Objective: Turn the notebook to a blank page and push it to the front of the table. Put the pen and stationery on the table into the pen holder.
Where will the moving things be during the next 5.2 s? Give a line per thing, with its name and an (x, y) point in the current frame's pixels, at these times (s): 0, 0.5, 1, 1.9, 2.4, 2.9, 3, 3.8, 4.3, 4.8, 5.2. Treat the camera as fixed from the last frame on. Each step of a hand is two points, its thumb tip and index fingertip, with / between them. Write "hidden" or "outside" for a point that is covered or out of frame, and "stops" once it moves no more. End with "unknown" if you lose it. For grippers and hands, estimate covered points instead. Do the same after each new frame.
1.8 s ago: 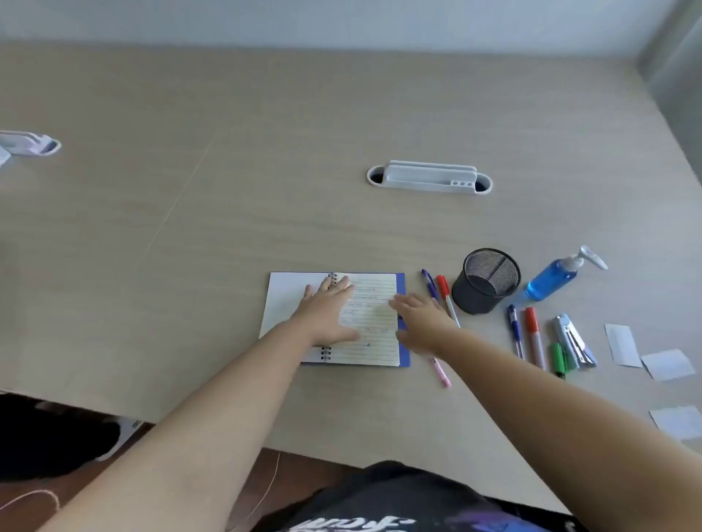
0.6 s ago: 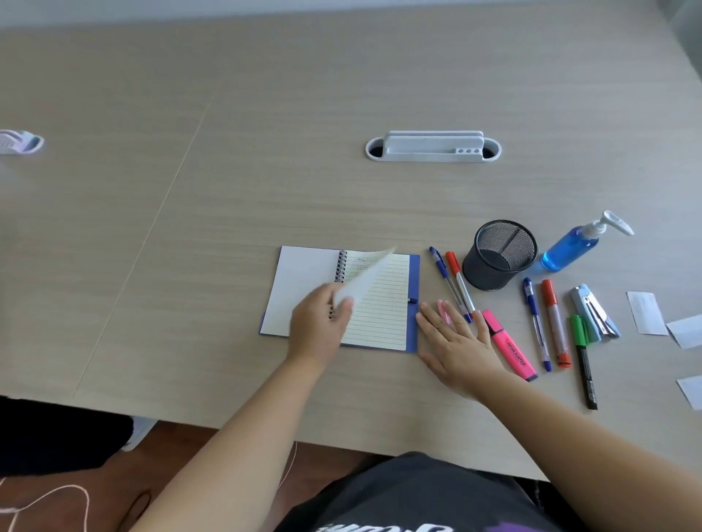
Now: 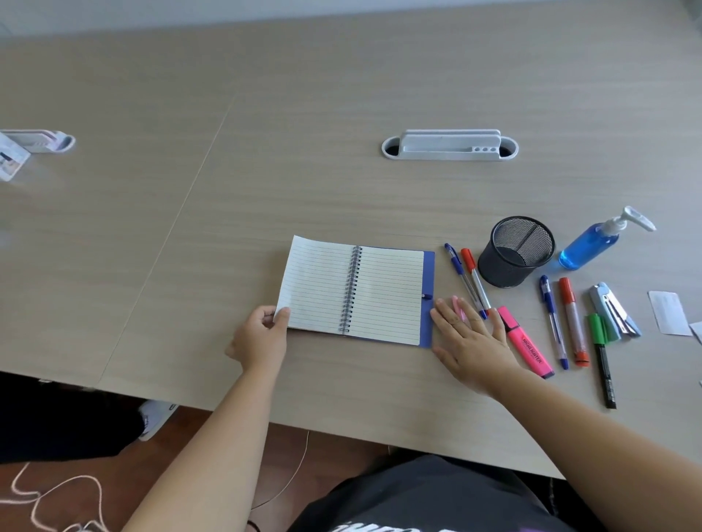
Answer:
spiral notebook with blue cover: (353, 291) (354, 291) (350, 279) (353, 194) stops
thin pink pen: (462, 310) (462, 310) (462, 310) (462, 310) (462, 310) (462, 310) (462, 310) (547, 224) (541, 229) stops
blue ballpoint pen: (465, 280) (465, 280) (465, 280) (465, 280) (465, 280) (465, 280) (465, 280) (452, 277) (512, 227) (525, 223) (525, 223)
red-capped white pen: (477, 280) (477, 280) (477, 280) (477, 280) (477, 280) (477, 280) (477, 280) (477, 280) (477, 280) (480, 281) (463, 282)
pink highlighter: (526, 343) (526, 343) (526, 343) (526, 343) (526, 343) (526, 343) (526, 343) (526, 343) (526, 343) (541, 312) (591, 218)
left hand: (282, 307)/(279, 317) (329, 322)/(328, 305) (350, 320)/(337, 284) (351, 224)/(343, 197) (351, 217)/(341, 191) (425, 268)/(439, 247) (439, 266)/(461, 257) (429, 264)/(437, 263) (515, 211)/(513, 196) (479, 265)/(470, 261) (472, 290)/(457, 266)
right hand: (434, 343)/(434, 304) (434, 350)/(428, 312) (410, 325)/(416, 311) (420, 229)/(410, 216) (416, 226)/(409, 209) (443, 326)/(441, 306) (455, 333)/(454, 307) (543, 233)/(544, 226) (526, 309)/(526, 296) (542, 327)/(535, 293) (579, 206)/(581, 197)

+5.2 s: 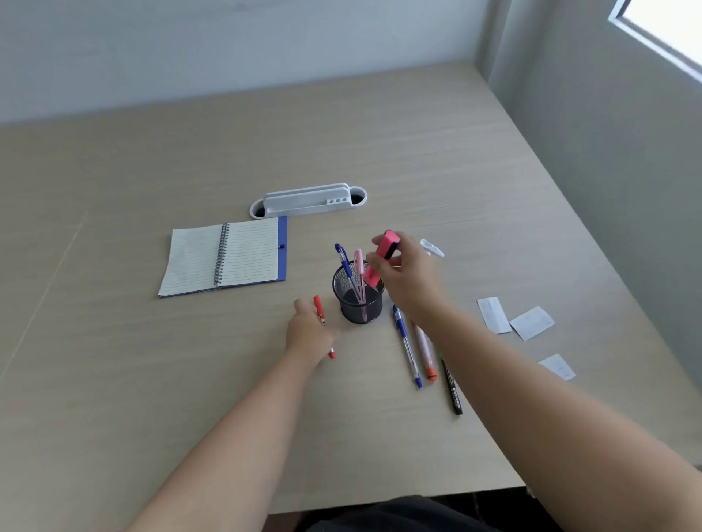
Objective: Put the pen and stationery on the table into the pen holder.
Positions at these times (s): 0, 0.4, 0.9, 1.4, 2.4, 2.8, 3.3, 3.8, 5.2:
red-capped white pen: (325, 326) (310, 282) (350, 288) stops
pink highlighter: (381, 259) (365, 276) stops
blue ballpoint pen: (407, 346) (407, 346) (403, 320) (375, 257) stops
thick orange-red marker: (424, 349) (424, 349) (424, 349) (424, 349) (442, 324) (497, 336) (502, 334) (396, 265) (305, 188)
green-capped black marker: (450, 382) (450, 382) (450, 382) (450, 382) (450, 382) (462, 376) (440, 362) (328, 283) (284, 195)
light blue stapler: (452, 324) (452, 324) (452, 324) (452, 324) (452, 324) (452, 324) (452, 324) hidden (401, 277)
left hand: (332, 332)/(316, 313) (323, 291)/(286, 248) (348, 288)/(342, 258) (350, 288)/(343, 255) (375, 318)/(364, 281) (442, 371)/(459, 360) (430, 355)/(432, 351) (342, 276)/(329, 281) (345, 300)/(336, 269)
right hand: (371, 251)/(373, 242) (396, 274)/(395, 263) (411, 334)/(418, 340) (374, 265)/(373, 261) (438, 315)/(446, 335) (492, 328)/(502, 346) (495, 332)/(499, 335) (394, 265)/(393, 256) (395, 275)/(406, 260)

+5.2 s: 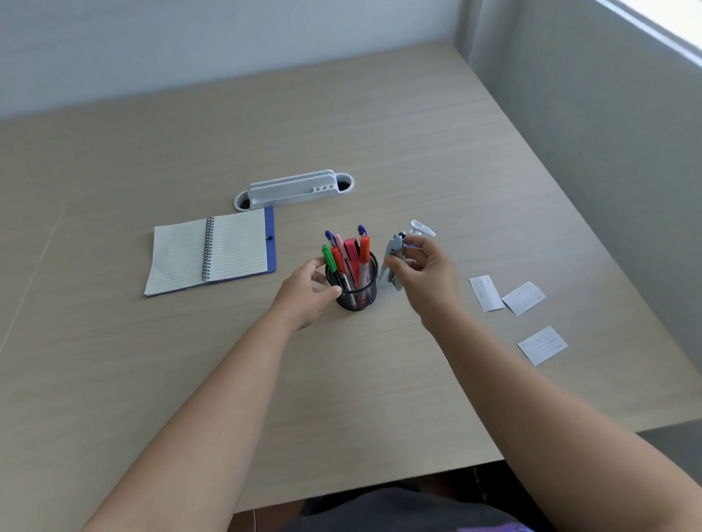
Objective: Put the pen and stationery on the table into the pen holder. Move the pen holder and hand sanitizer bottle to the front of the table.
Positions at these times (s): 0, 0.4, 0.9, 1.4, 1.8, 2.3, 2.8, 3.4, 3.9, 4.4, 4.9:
light blue stapler: (394, 259) (378, 279) (299, 201) stops
black mesh pen holder: (353, 281) (353, 281) (352, 275) (317, 238) (294, 212) (290, 203) stops
blue hand sanitizer pump bottle: (416, 237) (416, 237) (416, 237) (416, 237) (416, 237) (416, 237) (416, 237) (410, 246) (352, 193) (325, 184) (323, 181)
left hand: (338, 285)/(328, 255) (339, 285)/(326, 259) (333, 278)/(323, 263) (293, 237)/(293, 233) (272, 211)/(271, 210) (268, 202)/(267, 200) (305, 249)/(303, 241) (326, 264)/(306, 242) stops
right hand: (388, 257)/(398, 241) (370, 284)/(376, 272) (391, 242)/(366, 260) (348, 215)/(331, 230) (318, 184)/(304, 199) (311, 176)/(298, 183) (350, 269)/(346, 258) (398, 261)/(413, 244) (338, 204)/(357, 173) (321, 197)/(328, 171) (316, 194)/(326, 179)

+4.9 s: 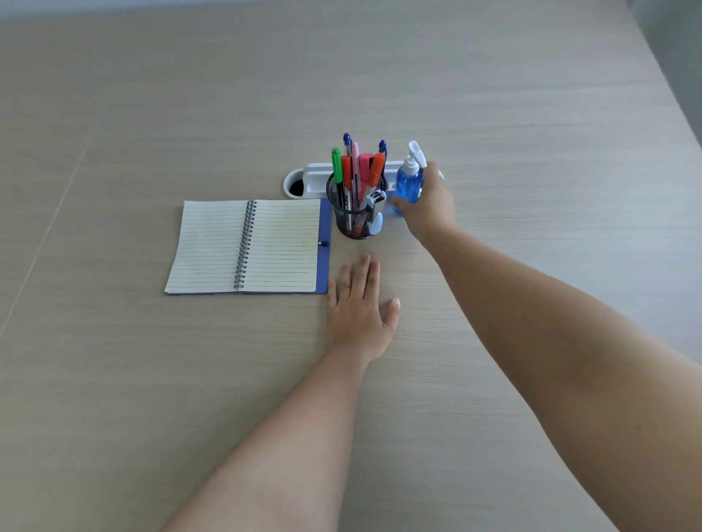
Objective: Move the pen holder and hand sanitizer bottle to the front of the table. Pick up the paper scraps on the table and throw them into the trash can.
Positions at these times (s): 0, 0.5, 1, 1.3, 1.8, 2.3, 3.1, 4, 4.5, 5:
narrow white paper scrap: (610, 385) (610, 385) (610, 385) (610, 385) (618, 396) (637, 414) (653, 422) outside outside outside
white paper scrap: (671, 414) (671, 414) (671, 414) (671, 414) (671, 414) (671, 414) (684, 430) outside outside outside
left hand: (393, 298)/(371, 261) (392, 299)/(371, 261) (404, 311)/(404, 278) (543, 375)/(537, 342) (631, 417)/(599, 360) (639, 448)/(641, 406) (645, 434)/(678, 408) outside outside outside
right hand: (394, 199)/(412, 178) (390, 200)/(417, 180) (502, 279)/(515, 265) (685, 394)/(690, 378) (665, 505)/outside (666, 506)/outside outside outside outside outside

